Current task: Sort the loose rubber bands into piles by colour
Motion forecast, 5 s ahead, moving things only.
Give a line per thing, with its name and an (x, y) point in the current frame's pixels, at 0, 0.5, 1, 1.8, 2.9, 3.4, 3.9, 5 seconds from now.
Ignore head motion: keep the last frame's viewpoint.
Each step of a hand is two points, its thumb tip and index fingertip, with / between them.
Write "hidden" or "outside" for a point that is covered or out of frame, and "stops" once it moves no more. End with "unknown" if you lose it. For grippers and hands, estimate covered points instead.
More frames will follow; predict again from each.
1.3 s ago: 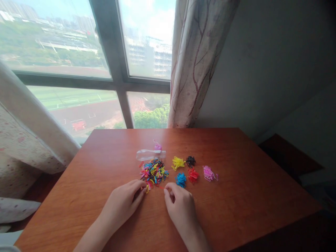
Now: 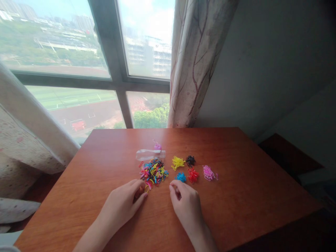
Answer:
yellow rubber band: (147, 188) (148, 185) (174, 163) hidden hidden hidden hidden hidden
pink rubber band: (150, 186) (150, 186) (150, 186) (150, 186) (150, 186) (151, 186) (151, 186) (213, 175)
left hand: (144, 193)/(142, 196) (142, 189)/(145, 190) (170, 165)/(170, 169) (161, 167)/(161, 170) (150, 191)/(149, 194) (150, 189)/(149, 192) (147, 189)/(148, 191) (148, 191)/(151, 194)
right hand: (174, 186)/(170, 189) (163, 198)/(160, 202) (163, 198)/(160, 202) (163, 199)/(160, 202) (164, 196)/(161, 200) (165, 195)/(161, 200) (164, 196)/(159, 195) (215, 175)/(213, 176)

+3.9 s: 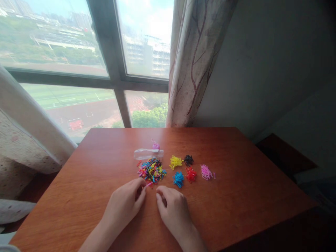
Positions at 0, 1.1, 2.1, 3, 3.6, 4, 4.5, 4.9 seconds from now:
pink rubber band: (149, 185) (210, 174) hidden hidden hidden hidden hidden hidden
red rubber band: (152, 187) (152, 187) (152, 187) (151, 183) (194, 173) (191, 173) hidden hidden
left hand: (145, 189)/(145, 191) (146, 190)/(148, 193) (149, 189)/(150, 183) (148, 185)/(150, 186) (191, 174)/(192, 175) (189, 174)/(188, 172) (148, 177)/(150, 179) (143, 184)/(146, 186)
right hand: (161, 196)/(157, 194) (212, 174)/(211, 175) (164, 196)/(159, 198) (164, 197)/(159, 200) stops

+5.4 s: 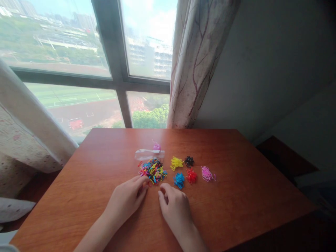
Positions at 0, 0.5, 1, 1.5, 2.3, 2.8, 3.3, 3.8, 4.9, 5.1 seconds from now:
blue rubber band: hidden (154, 179) (154, 181) (153, 184) (152, 183) (157, 181) (165, 184) (178, 175) hidden hidden
red rubber band: (150, 185) (150, 185) (150, 185) (152, 188) (152, 187) hidden hidden hidden (196, 178) (194, 178)
left hand: (144, 185)/(150, 184) (144, 187)/(150, 185) (144, 188)/(149, 188) (146, 192)/(153, 194) (148, 185)/(151, 184) (153, 180)/(154, 182) (161, 180)/(164, 182) (176, 177)/(180, 178) (155, 195)/(157, 197) (155, 195)/(157, 198)
right hand: (163, 193)/(160, 192) (159, 183)/(156, 184) (160, 185)/(156, 184) (157, 191)/(154, 193) (157, 190)/(154, 192) (160, 196)/(155, 197) (161, 196)/(158, 199) (162, 199)/(159, 201) (198, 179)/(197, 180) (197, 179)/(196, 179)

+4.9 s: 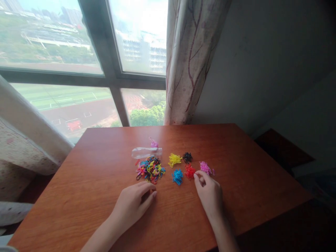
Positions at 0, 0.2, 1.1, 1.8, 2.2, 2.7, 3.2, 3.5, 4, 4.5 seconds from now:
left hand: (153, 192)/(155, 194) (153, 193)/(156, 195) (147, 184)/(151, 183) (142, 178)/(145, 175) (141, 181)/(145, 178) (143, 184)/(145, 184) (146, 185)/(148, 188) (146, 184)/(148, 181) (144, 183)/(147, 178) (143, 182)/(146, 178)
right hand: (196, 174)/(195, 176) (195, 174)/(194, 175) (165, 188)/(161, 191) (160, 182)/(160, 171) (153, 189)/(147, 181) (162, 188)/(156, 188) (162, 189)/(156, 189) (162, 189)/(156, 188) (152, 189)/(152, 188) (155, 186)/(152, 188)

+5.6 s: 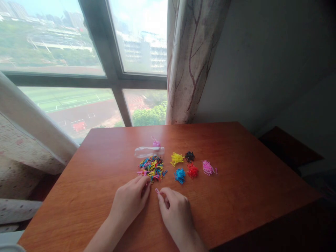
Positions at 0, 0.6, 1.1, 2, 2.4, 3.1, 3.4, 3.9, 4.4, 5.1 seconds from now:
pink rubber band: (157, 191) (207, 172) (214, 167) hidden hidden hidden hidden hidden hidden hidden
blue rubber band: hidden hidden (158, 184) (163, 186) (175, 183) (177, 179) hidden hidden hidden hidden
yellow rubber band: hidden hidden (155, 182) (161, 184) (163, 183) (166, 182) (168, 182) (168, 182) (167, 182) (180, 159)
left hand: (148, 184)/(149, 185) (148, 186)/(151, 187) (149, 189)/(153, 190) (155, 191)/(159, 193) (168, 184)/(172, 187) (173, 180)/(175, 180) (154, 182)/(156, 183) (145, 185)/(147, 186) stops
right hand: (161, 192)/(159, 198) (208, 175)/(208, 176) (216, 170)/(216, 171) (221, 173)/(217, 170) (194, 183)/(188, 179) (192, 184)/(186, 181) (187, 187)/(180, 184) (169, 186)/(168, 185) (172, 184)/(170, 189) (181, 159)/(179, 159)

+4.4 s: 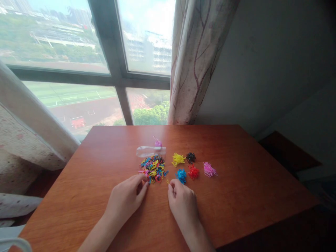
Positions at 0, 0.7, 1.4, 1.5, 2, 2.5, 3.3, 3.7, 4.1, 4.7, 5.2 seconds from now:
yellow rubber band: (168, 182) (181, 159) hidden hidden hidden hidden hidden hidden hidden hidden hidden
blue rubber band: hidden hidden hidden hidden (147, 177) (176, 178) (179, 175) hidden hidden hidden hidden
red rubber band: hidden hidden hidden hidden hidden hidden hidden (146, 184) (146, 184) (146, 184) (155, 187)
left hand: (146, 183)/(147, 183) (146, 184)/(148, 184) (147, 179)/(150, 177) (147, 179)/(149, 178) (145, 180)/(146, 179) (170, 179)/(173, 181) (175, 179)/(177, 181) (146, 176)/(147, 175) (143, 183)/(145, 179) (145, 183)/(146, 183) (147, 190)/(152, 191)
right hand: (173, 184)/(170, 189) (182, 160)/(180, 159) (168, 197)/(162, 200) (168, 198)/(162, 200) (168, 198)/(163, 200) (166, 204)/(163, 209) (166, 203)/(163, 210) (166, 200)/(162, 204) (164, 191)/(160, 194) (165, 193)/(161, 196) (162, 192)/(159, 187)

